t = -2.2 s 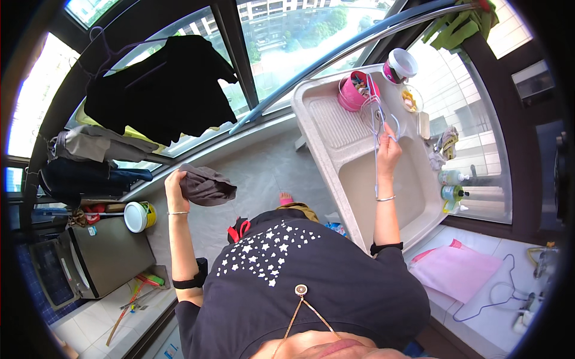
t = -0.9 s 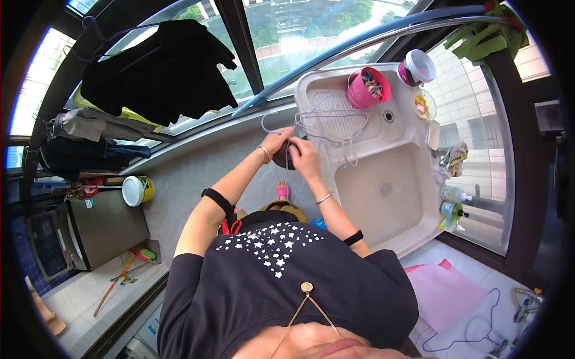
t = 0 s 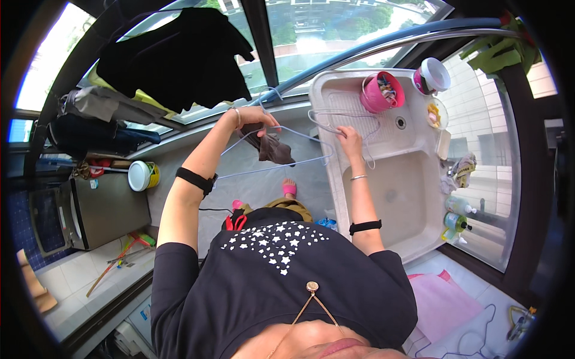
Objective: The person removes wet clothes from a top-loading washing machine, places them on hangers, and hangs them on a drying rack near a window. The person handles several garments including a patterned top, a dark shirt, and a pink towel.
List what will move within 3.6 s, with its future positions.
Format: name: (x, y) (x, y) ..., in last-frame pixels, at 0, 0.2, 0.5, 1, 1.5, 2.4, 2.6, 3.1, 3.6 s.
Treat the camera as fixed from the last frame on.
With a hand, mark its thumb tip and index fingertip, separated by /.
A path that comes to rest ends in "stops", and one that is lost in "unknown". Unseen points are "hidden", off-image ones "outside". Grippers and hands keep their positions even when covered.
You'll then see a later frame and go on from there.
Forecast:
brown underwear: (272, 147) (255, 146) (220, 165) (192, 185) (178, 182) (162, 179) (143, 169) (144, 162) (141, 179)
light blue wire hanger: (274, 144) (260, 141) (223, 147) (182, 138) (193, 158) (165, 166) (170, 164) (180, 143) (183, 149)
left hand: (273, 126)/(277, 131) (247, 118)/(253, 124) (219, 128)/(224, 126) (180, 155)/(177, 138) (154, 172)/(152, 169) (163, 182)/(155, 161) (173, 184)/(158, 162) (113, 158)/(107, 147) (97, 180)/(104, 180)
right hand: (339, 134)/(339, 126) (322, 136)/(323, 124) (220, 153)/(229, 121) (178, 169)/(181, 135) (213, 154)/(204, 149) (168, 162)/(170, 161) (171, 161)/(171, 162) (179, 127)/(175, 132) (187, 131)/(184, 133)

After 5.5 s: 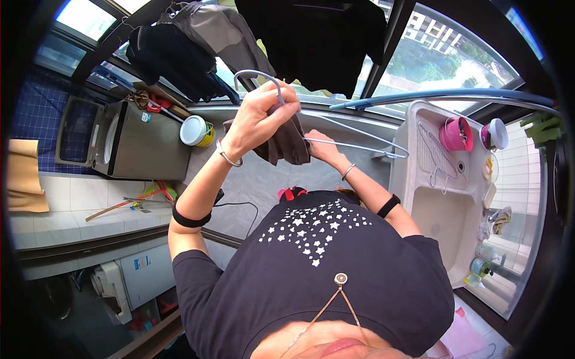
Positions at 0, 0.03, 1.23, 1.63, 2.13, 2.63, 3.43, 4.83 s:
brown underwear: (284, 144) (285, 145) (341, 126) (330, 134) (330, 137) (315, 120) (319, 138) (337, 147)
light blue wire hanger: (305, 124) (305, 124) (311, 130) (307, 127) (312, 129) (298, 108) (300, 116) (329, 131)
left hand: (290, 106)/(291, 108) (289, 107)/(290, 109) (300, 130)/(297, 128) (305, 127)/(300, 128) (315, 129)/(312, 106) (299, 107)/(305, 102) (306, 126)/(310, 105) (338, 135)/(334, 128)
right hand: (307, 145)/(306, 139) (309, 144)/(308, 141) (384, 98)/(380, 96) (361, 102)/(366, 99) (318, 129)/(316, 125) (335, 130)/(333, 109) (361, 141)/(365, 135) (458, 132)/(460, 130)

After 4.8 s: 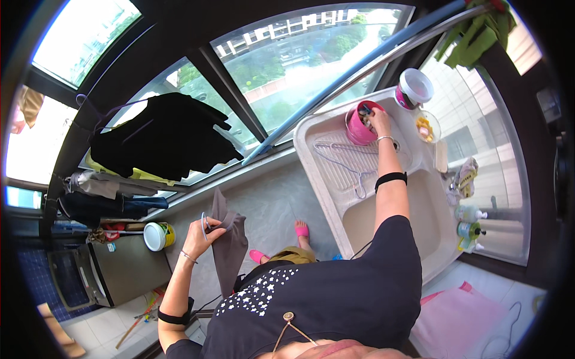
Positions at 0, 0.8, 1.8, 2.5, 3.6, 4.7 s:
brown underwear: (229, 241) (223, 234) (198, 250) (205, 270) (213, 235) (263, 237)
light blue wire hanger: (214, 232) (199, 232) (178, 251) (200, 277) (202, 244) (249, 245)
left hand: (223, 231)/(218, 225) (207, 230)/(207, 224) (183, 250)/(181, 246) (203, 275)/(202, 271) (206, 248)/(208, 244) (250, 249)/(254, 248)
right hand: (370, 115)/(372, 110) (360, 114)/(354, 110) (266, 190)/(258, 191) (282, 239)/(283, 239) (279, 301)/(277, 301) (285, 275)/(287, 276)

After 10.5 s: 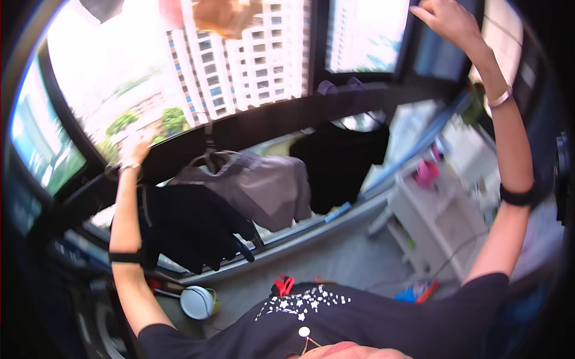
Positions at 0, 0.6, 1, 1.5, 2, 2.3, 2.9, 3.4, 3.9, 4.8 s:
turquoise clothespin: hidden hidden hidden hidden hidden hidden hidden (421, 156) (393, 185) (285, 78)
purple-blue clothespin: hidden hidden hidden hidden hidden hidden hidden hidden (380, 184) (233, 119)
left hand: (151, 139)/(145, 139) (306, 303)/(330, 301) (458, 211)/(473, 199) (486, 196)/(499, 182) (485, 185)/(489, 171) (437, 190)/(438, 179) (419, 193)/(417, 188) (409, 161)/(405, 165) (377, 181)/(371, 172) (252, 107)/(231, 90)
right hand: (414, 8)/(428, 14) (479, 171)/(482, 175) (449, 182)/(450, 185) (432, 170)/(429, 169) (417, 165)/(416, 164) (417, 163)/(416, 165) (421, 162)/(421, 163) (426, 159)/(425, 156) (393, 183)/(391, 180) (295, 87)/(286, 69)

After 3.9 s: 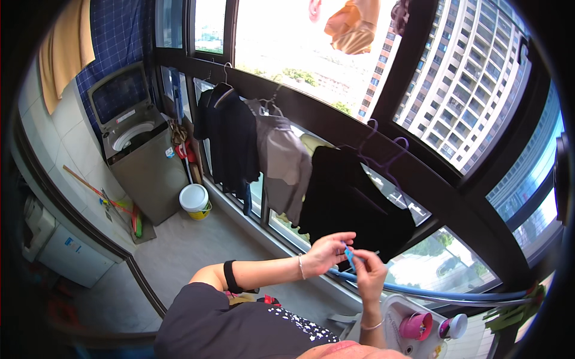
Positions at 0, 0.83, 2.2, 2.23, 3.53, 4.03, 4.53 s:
brown underwear: (400, 16) (400, 16) (401, 15) (400, 14) (399, 8) (412, 3) outside
turquoise clothespin: (350, 258) (300, 66) (403, 59) (405, 59) hidden hidden hidden
purple-blue clothespin: (345, 247) (266, 73) hidden hidden hidden hidden (305, 0)
left hand: (347, 243)/(355, 236) (272, 70)/(282, 62) (391, 6)/(391, 6) (388, 5)/(388, 5) (376, 9)/(381, 10) (338, 5)/(344, 6) outside
right hand: (353, 258)/(354, 253) (297, 72)/(307, 63) (396, 59)/(405, 56) (398, 58)/(407, 55) (422, 8)/(424, 10) (419, 12)/(427, 18) (304, 15)/outside

